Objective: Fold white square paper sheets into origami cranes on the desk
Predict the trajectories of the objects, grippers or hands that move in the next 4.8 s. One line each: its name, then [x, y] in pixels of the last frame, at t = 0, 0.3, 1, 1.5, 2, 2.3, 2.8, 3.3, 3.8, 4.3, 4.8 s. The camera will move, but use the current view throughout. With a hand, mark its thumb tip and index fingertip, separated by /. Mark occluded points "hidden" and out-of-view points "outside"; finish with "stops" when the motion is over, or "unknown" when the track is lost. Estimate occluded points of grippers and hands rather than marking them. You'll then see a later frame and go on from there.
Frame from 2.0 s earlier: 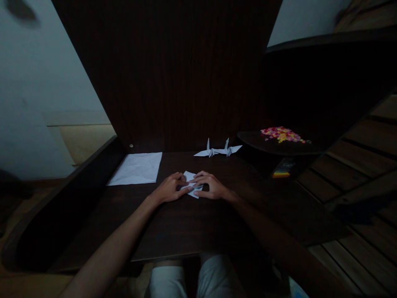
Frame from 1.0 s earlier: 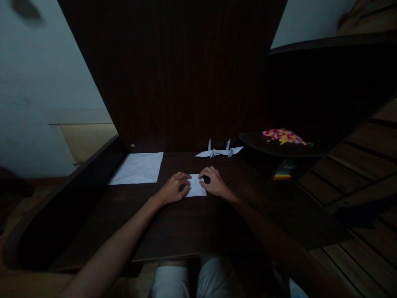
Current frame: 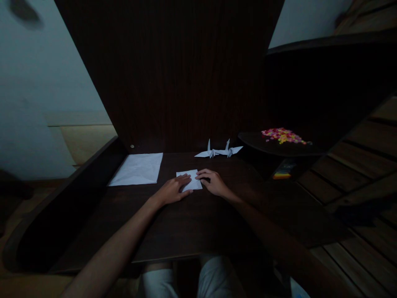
partly folded white origami paper: [190, 180] [189, 177] [189, 177] [192, 182] [195, 189] [196, 187] [192, 194] [191, 176] [192, 179] stops
left hand: [192, 193]/[193, 180] [191, 188]/[194, 183] [190, 186]/[196, 180] [190, 181]/[190, 182] [190, 182]/[193, 176] [188, 183]/[192, 179] [188, 193]/[192, 189] [186, 181]/[187, 173] [191, 187]/[192, 182] [194, 192]/[189, 187] [194, 186]/[186, 179]
right hand: [202, 180]/[195, 179] [204, 182]/[194, 181] [198, 180]/[193, 177] [200, 175]/[197, 167] [199, 180]/[196, 176] [203, 178]/[198, 178] [197, 184]/[196, 180] [202, 180]/[196, 170] [198, 179]/[197, 180] [198, 178]/[202, 170] [198, 178]/[199, 169]

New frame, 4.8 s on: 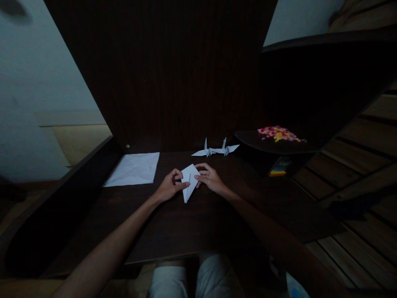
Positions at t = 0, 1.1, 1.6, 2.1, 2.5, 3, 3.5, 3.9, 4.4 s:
partly folded white origami paper: [189, 180] [189, 188] [188, 189] [188, 188] [189, 188] [189, 183] [190, 184] [191, 186] [189, 188]
left hand: [190, 185]/[183, 178] [185, 179]/[189, 177] [189, 184]/[185, 171] [190, 188]/[186, 172] [190, 188]/[188, 175] [187, 179]/[184, 165] [188, 179]/[188, 173] [188, 178]/[187, 179] [190, 182]/[185, 180]
right hand: [194, 177]/[196, 168] [194, 179]/[192, 179] [193, 179]/[190, 174] [193, 179]/[190, 175] [194, 183]/[190, 177] [195, 174]/[195, 171] [193, 178]/[191, 173] [193, 177]/[192, 176] [191, 180]/[192, 178]

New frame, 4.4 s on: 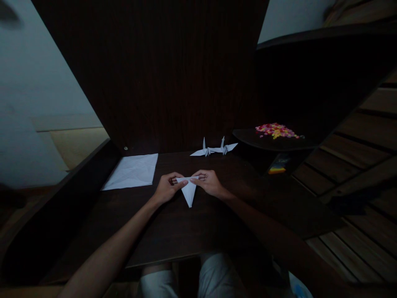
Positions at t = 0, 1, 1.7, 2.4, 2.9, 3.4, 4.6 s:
left hand: [189, 182]/[185, 181] [184, 177]/[183, 170] [183, 181]/[183, 171] [180, 180]/[184, 177] [184, 197]/[185, 188] [183, 197]/[184, 186] [182, 183]/[185, 176]
right hand: [190, 180]/[191, 178] [192, 178]/[192, 174] [197, 175]/[196, 172] [200, 180]/[194, 172] [199, 184]/[192, 183] [199, 187]/[193, 184] [195, 185]/[192, 179]

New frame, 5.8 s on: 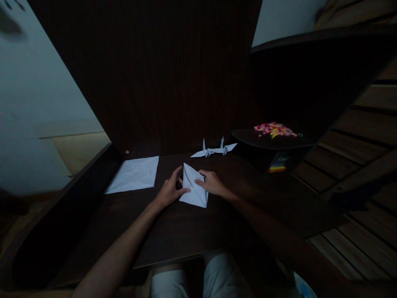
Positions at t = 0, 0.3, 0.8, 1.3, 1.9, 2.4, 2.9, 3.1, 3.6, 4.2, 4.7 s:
partly folded white origami paper: [194, 187] [193, 187] [192, 187] [191, 186] [193, 188] [194, 187] [193, 188] [193, 190] [186, 194] stops
left hand: [189, 190]/[182, 166] [185, 186]/[182, 169] [183, 184]/[182, 183] [186, 187]/[187, 178] [186, 188]/[189, 183] [187, 189]/[192, 182] [186, 189]/[190, 176] [187, 188]/[188, 175] [187, 182]/[187, 182] [189, 183]/[188, 186] [188, 183]/[187, 182]
right hand: [196, 180]/[196, 179] [197, 176]/[194, 175] [201, 181]/[193, 174] [197, 179]/[194, 174] [196, 178]/[195, 176] [200, 173]/[195, 176] [195, 179]/[193, 175] [194, 181]/[193, 175] [190, 187]/[189, 181] stops

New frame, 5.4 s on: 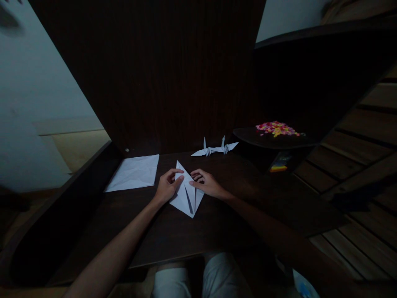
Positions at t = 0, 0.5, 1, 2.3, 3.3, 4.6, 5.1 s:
partly folded white origami paper: [187, 192] [186, 189] [188, 186] [190, 181] [190, 178] [189, 174] [189, 173]
left hand: [184, 177]/[182, 173] [183, 176]/[180, 169] [185, 178]/[183, 174] [182, 183]/[183, 168] [182, 190]/[186, 170] [182, 183]/[183, 168] [181, 180]/[183, 169]
right hand: [190, 184]/[191, 176] [191, 185]/[192, 172] [192, 181]/[194, 170] [195, 177]/[195, 170] [205, 178]/[196, 170] [200, 182]/[192, 168] [200, 181]/[192, 169]

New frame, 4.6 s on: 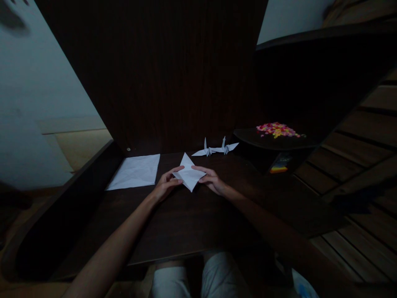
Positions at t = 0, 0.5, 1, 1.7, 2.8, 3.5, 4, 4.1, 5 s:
partly folded white origami paper: [189, 174] [189, 173] [188, 176] [193, 181] [197, 182] [196, 184] [196, 192] [196, 193] [192, 190]
left hand: [182, 182]/[184, 167] [182, 180]/[183, 168] [183, 181]/[183, 169] [188, 183]/[189, 176] [185, 180]/[189, 172] [191, 185]/[187, 169] [193, 187]/[194, 184] [193, 186]/[192, 185] [190, 181]/[188, 180]
right hand: [200, 181]/[193, 168] [200, 180]/[193, 169] [200, 182]/[192, 169] [196, 177]/[198, 169] [194, 178]/[200, 167] [194, 179]/[198, 171] [194, 178]/[195, 175] [194, 178]/[195, 177] [191, 182]/[195, 185]

